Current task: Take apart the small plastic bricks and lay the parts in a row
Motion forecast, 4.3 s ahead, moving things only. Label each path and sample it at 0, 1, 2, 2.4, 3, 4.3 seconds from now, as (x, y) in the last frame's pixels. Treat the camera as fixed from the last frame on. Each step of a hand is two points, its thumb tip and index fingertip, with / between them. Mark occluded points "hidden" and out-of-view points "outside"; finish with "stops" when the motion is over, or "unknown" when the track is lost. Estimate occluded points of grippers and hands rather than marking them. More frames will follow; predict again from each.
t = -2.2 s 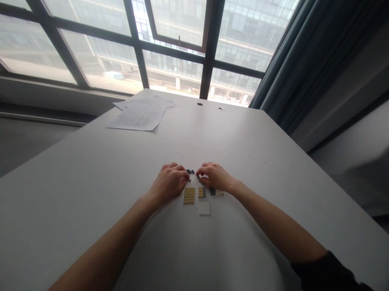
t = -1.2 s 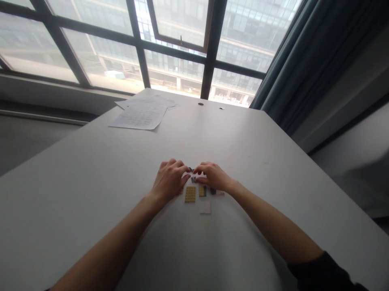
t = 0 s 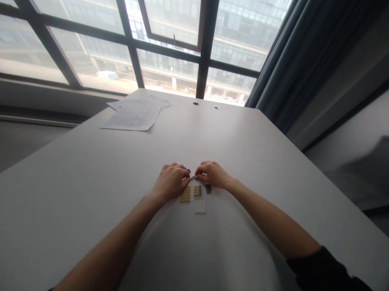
small gray bricks: (194, 178) (204, 178) (208, 180) stops
black brick strip: (187, 170) hidden hidden (188, 170) (192, 171) (199, 179)
left hand: (189, 178)/(189, 181) (200, 176)/(200, 179) (196, 168)/(195, 169) (184, 171)/(185, 168) (192, 173)/(194, 174) (196, 180)/(198, 180)
right hand: (197, 177)/(196, 177) (205, 176)/(204, 176) (212, 170)/(211, 169) (204, 170)/(203, 169) (204, 169)/(202, 170) (202, 177)/(200, 178)

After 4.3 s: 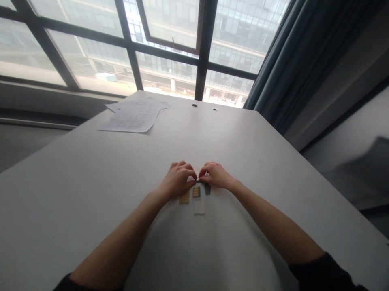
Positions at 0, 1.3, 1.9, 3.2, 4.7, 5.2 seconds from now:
small white bricks: (215, 181) (215, 181) (215, 181) (215, 181) (252, 179) (255, 180)
left hand: (195, 182)/(197, 182) (195, 171)/(193, 168) (170, 175)/(170, 175) (165, 180)/(164, 180) stops
right hand: (201, 178)/(199, 179) (202, 170)/(200, 169) (202, 169)/(199, 170) (258, 175)/(252, 175) (251, 189)/(243, 180) (209, 201)/(205, 190)

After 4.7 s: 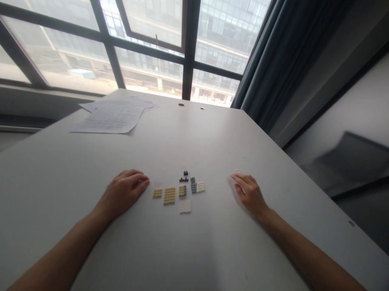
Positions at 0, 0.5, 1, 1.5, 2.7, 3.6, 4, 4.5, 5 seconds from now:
large tan brick group: (170, 196) (170, 196) (170, 196) (170, 196) (170, 196) (171, 201) (196, 195) (224, 189) (223, 188)
tan and gray brick group: (182, 191) (182, 191) (182, 191) (182, 191) (232, 186) stops
flat white brick group: (185, 206) (185, 206) (185, 206) (185, 206) (185, 206) (185, 205) (236, 204) (243, 200) (244, 201)
gray and cream brick group: (198, 188) (196, 188) (227, 188) (242, 183) hidden (243, 185) stops
left hand: (148, 183)/(148, 183) (149, 182)/(148, 183) (149, 183)/(148, 183) (150, 182)/(148, 182) (149, 183)/(148, 183) (169, 234)/(179, 198) (217, 234)/(217, 198) (233, 217)/(228, 186) (167, 233)/(172, 196)
right hand: (236, 185)/(229, 177) (195, 200)/(191, 189) (228, 200)/(221, 191) (243, 193)/(237, 185) (234, 196)/(230, 187) (178, 245)/(180, 209) (239, 230)/(232, 208) (247, 222)/(241, 202) (250, 218)/(245, 200)

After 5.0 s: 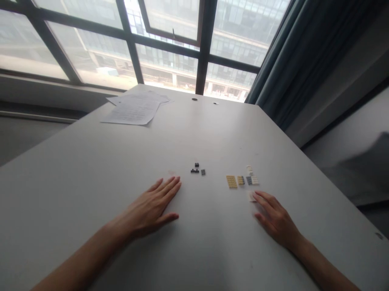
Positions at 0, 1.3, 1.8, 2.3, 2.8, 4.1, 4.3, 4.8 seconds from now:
small gray bricks: (203, 172) (202, 172) (222, 167) (242, 170) stops
black brick strip: (194, 171) (194, 171) (211, 167) (235, 170) stops
left hand: (177, 217)/(183, 185) (198, 187)/(197, 173) (218, 184)/(214, 171) (245, 188)/(236, 175) (202, 175)/(202, 165) (131, 214)/(132, 155) (168, 270)/(184, 208) (169, 265)/(185, 210)
right hand: (257, 213)/(253, 195) (204, 178)/(201, 177) (225, 173)/(221, 172) (246, 175)/(240, 175) (262, 170)/(255, 167) (300, 199)/(278, 157) (221, 276)/(202, 212) (217, 271)/(199, 212)

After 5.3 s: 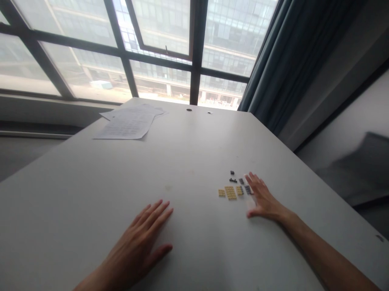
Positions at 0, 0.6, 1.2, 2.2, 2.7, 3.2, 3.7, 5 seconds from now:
large tan brick group: (230, 193) (154, 202) (132, 202) (114, 202) (113, 204) (110, 205) (107, 208) hidden
tan and gray brick group: (240, 191) hidden hidden (121, 195) (120, 195) (119, 196) (116, 197) hidden
flat white brick group: hidden hidden (136, 207) (131, 202) (130, 202) (129, 202) (127, 202) hidden
gray and cream brick group: (249, 190) (162, 196) (142, 195) (133, 189) (136, 189) (134, 188) (129, 187) (156, 184)
small black brick block: (232, 172) (232, 172) (232, 172) (232, 172) (180, 176) (118, 181) (118, 184) hidden
left hand: (168, 245)/(173, 211) (165, 228)/(154, 188) (144, 213)/(143, 181) (131, 207)/(121, 182) (137, 217)/(144, 193) (137, 212)/(141, 190) (90, 218)/(82, 163) (160, 195)/(161, 175)
right hand: (246, 217)/(247, 177) (155, 210)/(154, 184) (137, 209)/(141, 182) (145, 211)/(151, 209) (147, 206)/(147, 205) (146, 204)/(140, 200) (292, 188)/(259, 157) (196, 244)/(199, 197)

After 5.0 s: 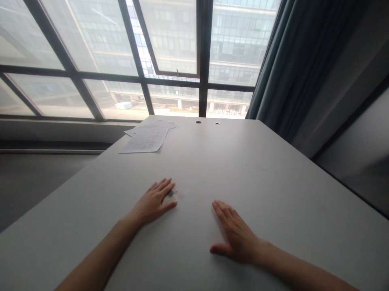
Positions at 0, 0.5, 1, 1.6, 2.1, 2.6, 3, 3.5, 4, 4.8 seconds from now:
large tan brick group: hidden (190, 202) (196, 193) (196, 192) (197, 191) (204, 192) (204, 193) (198, 200) (194, 218) (195, 217)
small tan brick group: hidden (183, 206) hidden hidden hidden hidden hidden hidden (191, 190) (191, 190)
tan and gray brick group: hidden (198, 197) (201, 194) (205, 190) (207, 189) hidden hidden hidden (201, 190) (201, 190)
flat white brick group: hidden (199, 210) (200, 202) (202, 199) stops
gray and cream brick group: (171, 193) (204, 194) (205, 186) (208, 186) stops
left hand: (175, 203)/(176, 184) (191, 211)/(193, 186) (195, 192)/(192, 174) (193, 194)/(191, 179) (197, 198)/(196, 186) (204, 197)/(205, 183) (203, 204)/(203, 189) (198, 208)/(198, 193) (193, 226)/(199, 212) (193, 226)/(198, 208)
right hand: (210, 254)/(212, 206) (199, 217)/(204, 183) (202, 195)/(204, 175) (197, 202)/(203, 177) (208, 196)/(208, 178) (210, 186)/(206, 179) (204, 197)/(203, 186) (200, 204)/(199, 203) (205, 190)/(199, 184) (199, 190)/(192, 185)

